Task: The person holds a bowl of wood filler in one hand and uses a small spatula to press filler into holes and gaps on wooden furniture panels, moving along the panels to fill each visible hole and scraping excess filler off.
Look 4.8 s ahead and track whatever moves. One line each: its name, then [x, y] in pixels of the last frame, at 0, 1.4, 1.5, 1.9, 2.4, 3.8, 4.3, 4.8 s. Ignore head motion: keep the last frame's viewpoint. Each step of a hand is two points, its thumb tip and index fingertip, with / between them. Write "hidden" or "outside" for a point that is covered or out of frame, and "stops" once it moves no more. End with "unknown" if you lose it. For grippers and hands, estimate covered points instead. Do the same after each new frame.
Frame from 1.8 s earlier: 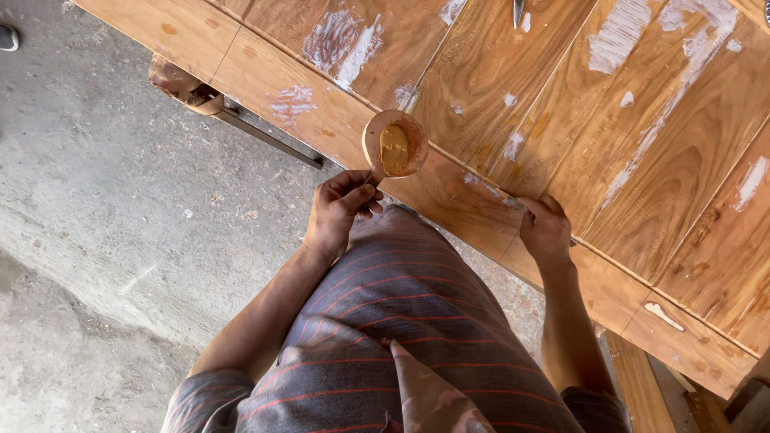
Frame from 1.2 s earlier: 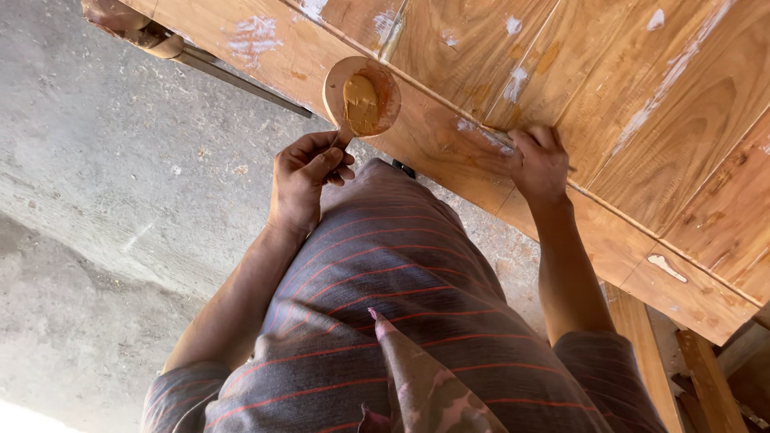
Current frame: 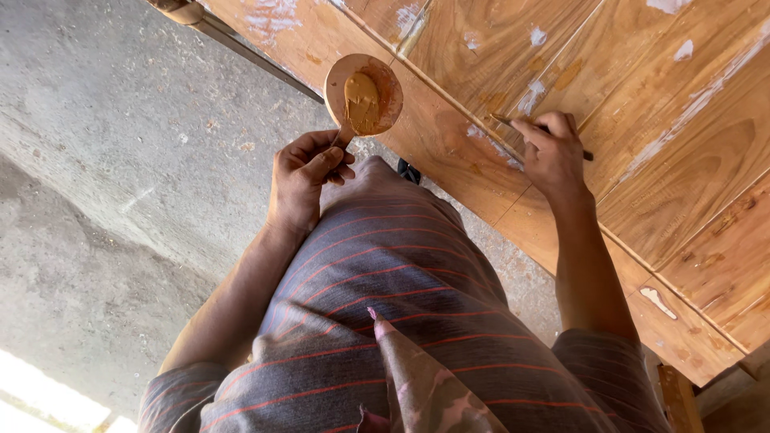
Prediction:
small orange handled bowl of wood filler: [363, 95] [383, 93] [382, 94] [378, 87] [360, 77] [303, 88] [280, 96] [320, 122]
small dark-handled metal spatula: [513, 124] [505, 169] [496, 188] [499, 194] [496, 196] [451, 182] [521, 253] [493, 241]
left hand: [335, 150]/[345, 136] [346, 142]/[357, 131] [343, 141]/[355, 130] [336, 132]/[349, 122] [318, 121]/[331, 113] [264, 130]/[279, 122] [242, 140]/[256, 131] [279, 167]/[290, 156]
right hand: [525, 139]/[509, 126] [518, 192]/[512, 175] [512, 197]/[504, 181] [506, 209]/[511, 211] [504, 205]/[500, 188] [435, 201]/[438, 182] [520, 261]/[534, 250] [477, 256]/[493, 246]

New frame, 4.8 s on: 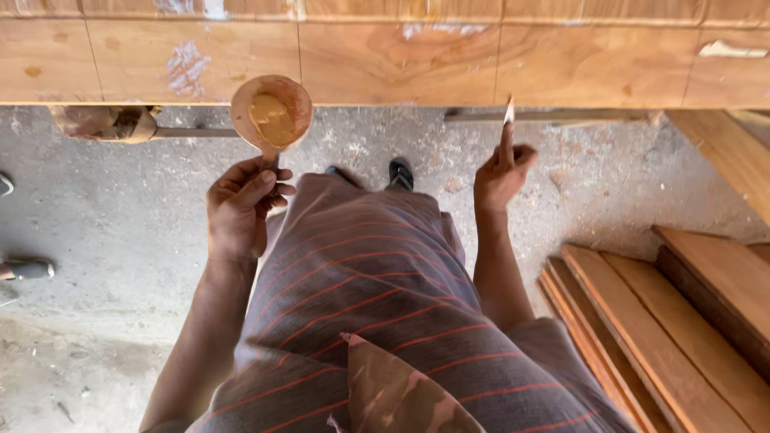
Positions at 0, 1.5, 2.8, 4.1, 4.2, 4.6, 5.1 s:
small orange handled bowl of wood filler: [272, 112] [339, 132] [331, 122] [333, 143] [315, 151] [292, 203] [217, 243]
small dark-handled metal spatula: [509, 117] [517, 119] [541, 112] [510, 105] [473, 114] [315, 214] [258, 254]
left hand: [267, 173]/[271, 161] [333, 192]/[331, 175] [325, 183]/[325, 166] [329, 198]/[326, 185] [321, 201]/[319, 191] [296, 250]/[291, 241] [248, 277]/[240, 266]
right hand: [505, 144]/[512, 120] [529, 132]/[525, 117] [570, 118]/[559, 105] [514, 116]/[508, 105] [477, 125]/[470, 114] [350, 220]/[325, 213] [268, 245]/[250, 245]

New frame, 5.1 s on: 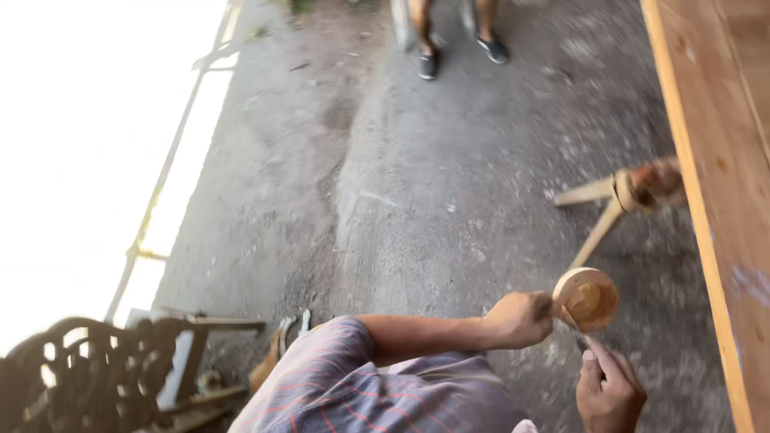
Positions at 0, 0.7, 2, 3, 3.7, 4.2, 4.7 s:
small orange handled bowl of wood filler: [586, 300] [571, 363] [525, 432] [637, 431] outside stops
small dark-handled metal spatula: [580, 338] [623, 402] outside outside outside outside outside
left hand: [547, 319]/[549, 306] [542, 393]/[534, 377] outside [601, 424]/[599, 419] [593, 425]/[595, 423] stops
right hand: [592, 351]/[591, 333] [620, 413]/[620, 397] outside outside outside outside outside

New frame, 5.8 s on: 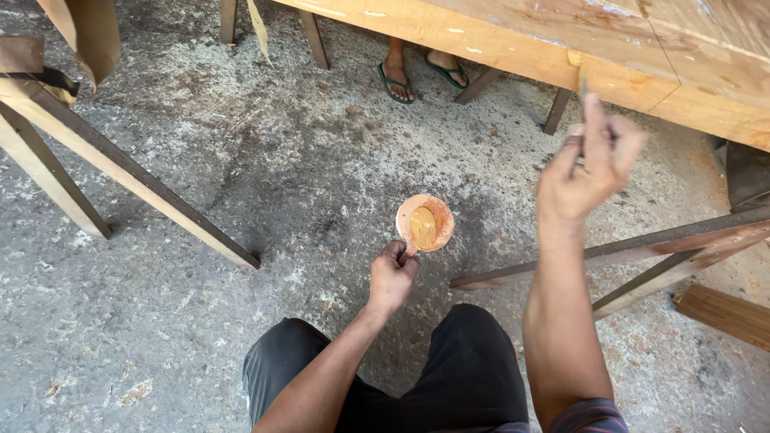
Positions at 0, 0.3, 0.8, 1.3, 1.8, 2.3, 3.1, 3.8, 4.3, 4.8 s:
small orange handled bowl of wood filler: [425, 223] [425, 223] [426, 223] [428, 222] [425, 220] [420, 215] [418, 213] [420, 211] [414, 210] [411, 212]
small dark-handled metal spatula: [584, 89] [578, 82] [561, 89] [557, 81] [570, 88] [530, 84] [517, 67] [460, 50] [423, 52] [487, 71]
right hand: [588, 126]/[595, 96] [573, 129]/[584, 94] [557, 121]/[561, 90] [553, 128]/[563, 95] [548, 126]/[557, 93] [538, 121]/[532, 87] [515, 98]/[518, 62] [478, 80]/[463, 51] [425, 99]/[428, 65] [482, 124]/[488, 90]

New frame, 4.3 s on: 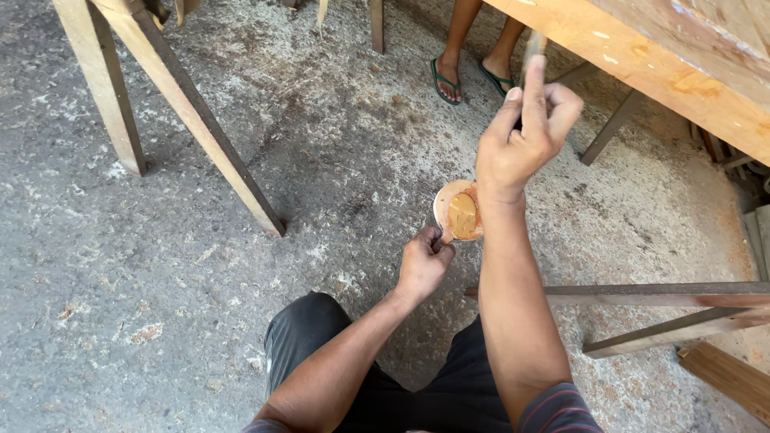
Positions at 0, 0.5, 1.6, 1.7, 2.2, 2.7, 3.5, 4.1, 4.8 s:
small orange handled bowl of wood filler: [461, 210] [457, 213] [447, 247] [453, 244] [463, 225] [400, 169] [397, 188] [385, 189] [377, 179]
small dark-handled metal spatula: [534, 53] [592, 86] hidden hidden [516, 233] [472, 180] [505, 46] [531, 39] [480, 37]
left hand: [447, 249]/[443, 247] [440, 249]/[441, 247] [430, 280]/[429, 282] [436, 278]/[435, 278] [448, 275]/[443, 273] [390, 216]/[386, 221] [377, 221]/[376, 221] [364, 221]/[362, 221] [358, 212]/[357, 212]
right hand: [519, 101]/[538, 67] [568, 139]/[591, 105] unknown

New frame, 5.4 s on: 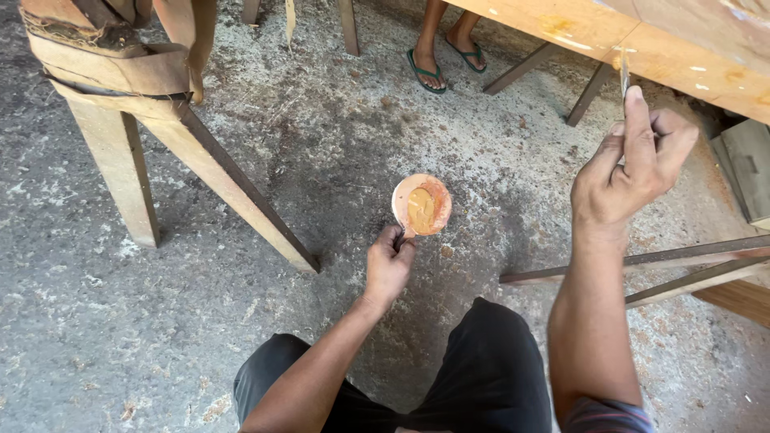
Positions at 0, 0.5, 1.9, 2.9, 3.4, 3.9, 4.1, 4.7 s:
small orange handled bowl of wood filler: [421, 204] [419, 201] [418, 203] [421, 198] [413, 195] [413, 189] stops
small dark-handled metal spatula: [624, 79] [616, 89] [578, 73] [590, 76] [630, 76] [572, 25] [551, 25] [556, 42]
left hand: [409, 241]/[408, 241] [408, 238]/[408, 238] [407, 238]/[406, 238] [409, 236]/[407, 236] [401, 230]/[401, 231] stops
right hand: [626, 122]/[628, 93] [607, 127]/[625, 104] [563, 122]/[582, 90] [575, 114]/[592, 84] [664, 120]/[664, 83] [570, 86]/[575, 44] [558, 81]/[562, 41] [546, 88]/[556, 49]

